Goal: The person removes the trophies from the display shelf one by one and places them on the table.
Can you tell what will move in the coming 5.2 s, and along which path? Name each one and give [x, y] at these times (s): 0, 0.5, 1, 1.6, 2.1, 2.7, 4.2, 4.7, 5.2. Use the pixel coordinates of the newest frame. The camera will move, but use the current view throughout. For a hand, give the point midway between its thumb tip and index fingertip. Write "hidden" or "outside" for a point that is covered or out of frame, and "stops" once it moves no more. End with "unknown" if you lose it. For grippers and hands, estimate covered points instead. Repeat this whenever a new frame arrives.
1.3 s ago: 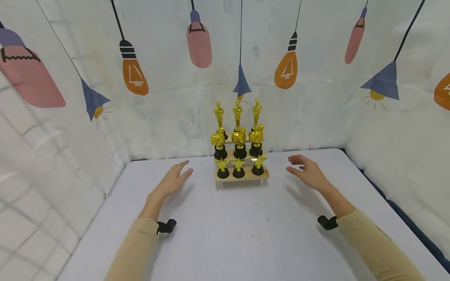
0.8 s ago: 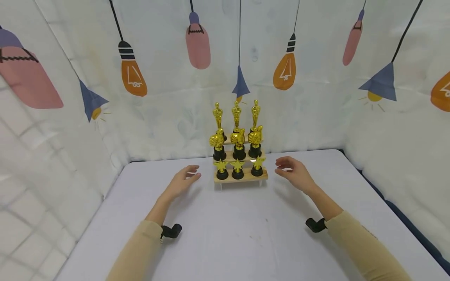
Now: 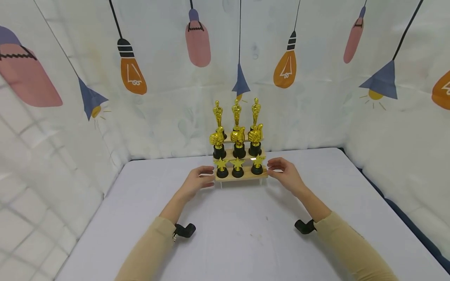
gold star trophy: [257, 165] [257, 165] [257, 165] [257, 166] [257, 166] [257, 167] [246, 180] [237, 185] [230, 191]
right hand: [262, 168] [259, 168] [256, 168] [253, 169] [251, 170] [252, 171] [240, 184] [231, 191] [223, 196]

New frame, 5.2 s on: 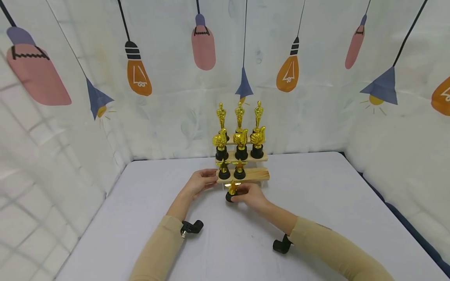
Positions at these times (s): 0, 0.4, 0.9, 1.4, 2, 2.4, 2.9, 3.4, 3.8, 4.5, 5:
right hand: [225, 197] [221, 199] [219, 200] [220, 200] [228, 197] [237, 185] [239, 172] [236, 173] stops

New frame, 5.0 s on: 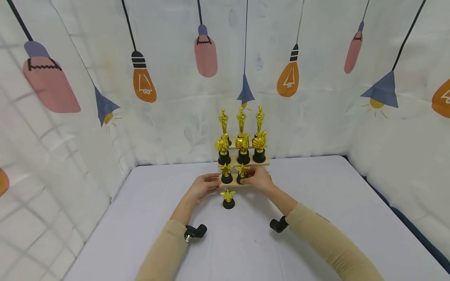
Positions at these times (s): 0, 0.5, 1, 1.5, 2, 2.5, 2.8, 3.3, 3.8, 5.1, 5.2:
gold star trophy: [242, 174] [243, 176] [244, 180] [244, 185] [245, 190] [246, 196] stops
right hand: [236, 178] [237, 180] [239, 185] [239, 190] [239, 196] [240, 201] [239, 203] [238, 202] [240, 202] [247, 180] [246, 179]

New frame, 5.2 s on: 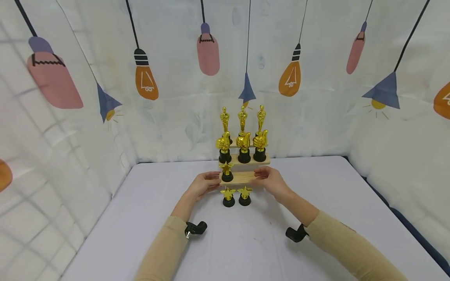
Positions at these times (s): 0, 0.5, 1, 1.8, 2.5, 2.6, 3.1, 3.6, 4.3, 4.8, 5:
gold star trophy: [227, 173] [227, 173] [227, 173] [227, 172] [225, 173] [225, 173] [226, 173] [231, 174] [242, 173] [251, 174] [254, 175]
right hand: [246, 177] [237, 175] [230, 174] [223, 175] [220, 177] [219, 177] [221, 177] [226, 178] [236, 177] [245, 177] [249, 179]

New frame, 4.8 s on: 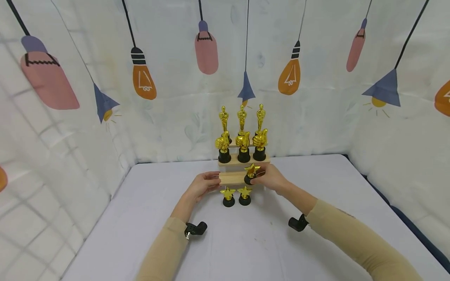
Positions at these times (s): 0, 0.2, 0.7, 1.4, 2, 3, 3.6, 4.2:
gold star trophy: [250, 174] [254, 175] [261, 180] [262, 192] [263, 195] stops
right hand: [245, 177] [249, 179] [255, 184] [257, 197] [257, 199] [268, 196] [271, 170] [264, 154]

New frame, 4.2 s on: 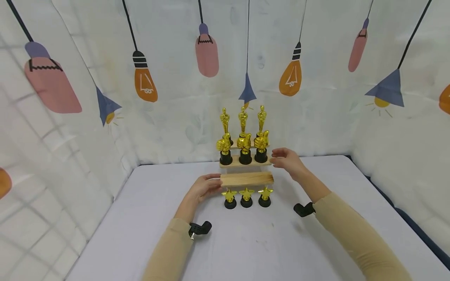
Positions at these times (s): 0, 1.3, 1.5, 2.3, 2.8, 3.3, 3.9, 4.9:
gold thumbs-up trophy: [262, 147] [261, 147] [261, 148] [267, 153] [267, 159] [259, 168] [249, 178] [238, 194]
right hand: [266, 156] [257, 152] [257, 152] [263, 158] [262, 166] [254, 174] [244, 184] [233, 201]

